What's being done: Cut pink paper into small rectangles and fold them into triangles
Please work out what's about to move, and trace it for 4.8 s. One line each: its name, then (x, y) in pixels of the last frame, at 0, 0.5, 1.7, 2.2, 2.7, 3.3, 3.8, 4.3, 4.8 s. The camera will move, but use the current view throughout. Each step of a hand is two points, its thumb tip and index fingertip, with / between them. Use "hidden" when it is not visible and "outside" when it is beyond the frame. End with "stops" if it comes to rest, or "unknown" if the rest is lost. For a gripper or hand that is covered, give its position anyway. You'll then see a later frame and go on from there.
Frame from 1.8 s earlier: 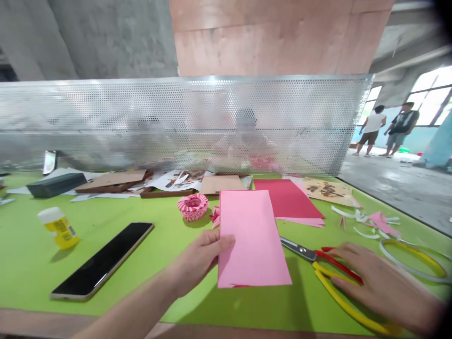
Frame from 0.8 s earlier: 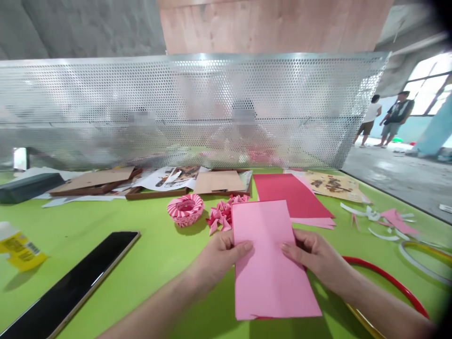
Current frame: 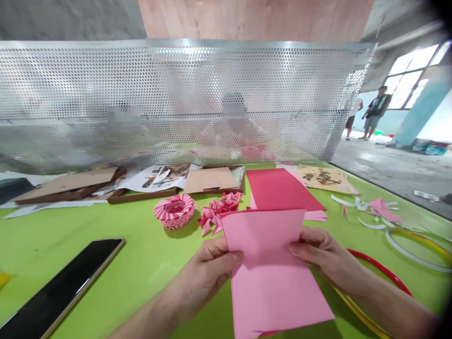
stack of pink and red paper: (273, 271) (284, 289) (276, 281) (276, 277) (273, 274) (276, 280) stops
left hand: (248, 257)/(255, 248) (248, 260)/(255, 260) (248, 255)/(249, 258) (248, 255)/(251, 255) (243, 249)/(248, 250) (245, 254)/(248, 252) (235, 257)/(247, 257) (250, 264)/(250, 259) (250, 265)/(251, 258)
right hand: (286, 249)/(273, 237) (298, 244)/(296, 253) (291, 238)/(296, 250) (291, 241)/(292, 249) unknown

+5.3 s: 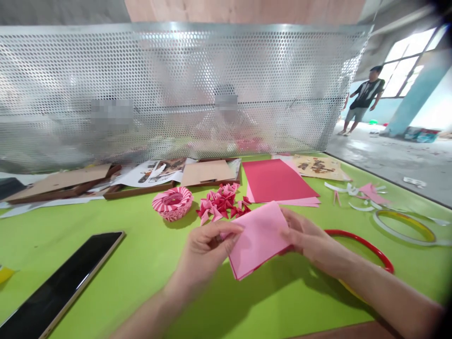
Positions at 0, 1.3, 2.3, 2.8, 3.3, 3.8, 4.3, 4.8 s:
stack of pink and red paper: (258, 238) (239, 242) (233, 242) (238, 251) (243, 242) (242, 248) (250, 242) (257, 236)
left hand: (243, 238)/(245, 231) (250, 236)/(249, 234) (256, 251)/(254, 236) (256, 239)/(251, 234) (251, 239)/(251, 234) (255, 241)/(250, 233) (243, 236)/(243, 241) (234, 226)/(238, 230)
right hand: (277, 224)/(264, 208) (258, 247)/(254, 251) (255, 254)/(241, 248) (255, 247)/(255, 260) (258, 236)/(252, 248) (252, 236)/(262, 254) (261, 232)/(270, 249) (269, 224)/(275, 240)

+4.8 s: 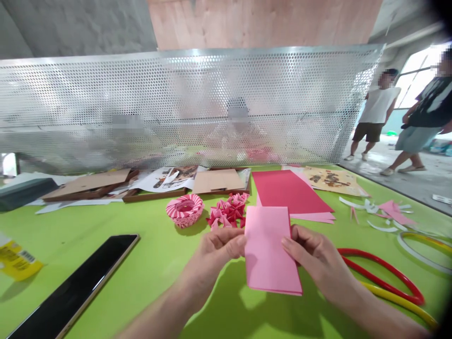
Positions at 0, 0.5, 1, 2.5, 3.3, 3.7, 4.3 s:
stack of pink and red paper: (270, 250) (268, 248) (261, 252) (275, 204) (288, 263) (282, 306) (284, 306)
left hand: (247, 237)/(251, 241) (257, 243)/(260, 251) (252, 238)/(252, 247) (279, 219)/(277, 219) (281, 256)/(277, 244) (277, 265)/(265, 282) (259, 255)/(240, 274)
right hand: (282, 238)/(289, 255) (281, 242)/(283, 256) (272, 248)/(270, 258) (310, 211)/(299, 207) (285, 236)/(293, 256) (273, 273)/(300, 288) (276, 268)/(296, 286)

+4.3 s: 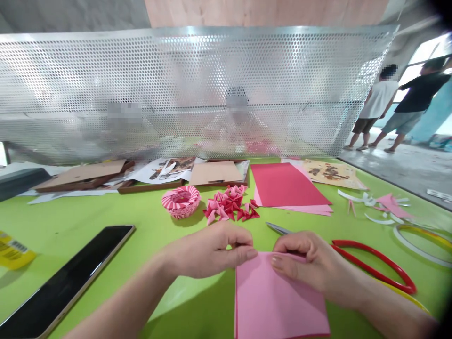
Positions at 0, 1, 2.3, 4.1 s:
stack of pink and red paper: (278, 297) (229, 244) (280, 221) (230, 199)
left hand: (255, 247)/(235, 265) (231, 215)/(226, 229) (273, 220)/(269, 246) (222, 205)/(223, 201)
right hand: (271, 260)/(291, 277) (291, 228)/(301, 250) (292, 220)/(290, 220) (375, 278)/(341, 251)

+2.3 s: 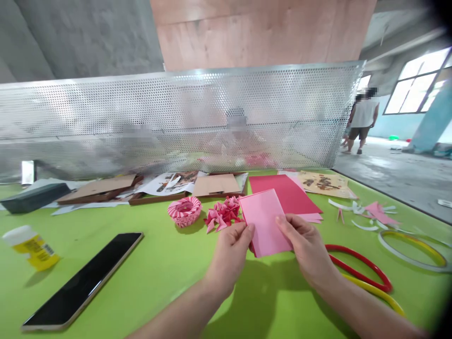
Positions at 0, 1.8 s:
stack of pink and red paper: (266, 223) (226, 207)
left hand: (259, 223)/(256, 244) (219, 212)/(220, 208)
right hand: (274, 223)/(274, 223) (357, 279)/(329, 255)

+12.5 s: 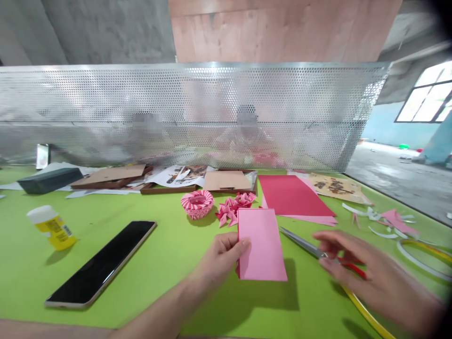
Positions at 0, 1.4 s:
stack of pink and red paper: (261, 245) (276, 251)
left hand: (253, 240)/(255, 257) (264, 239)/(266, 231)
right hand: (311, 257)/(303, 234) (285, 238)/(277, 233)

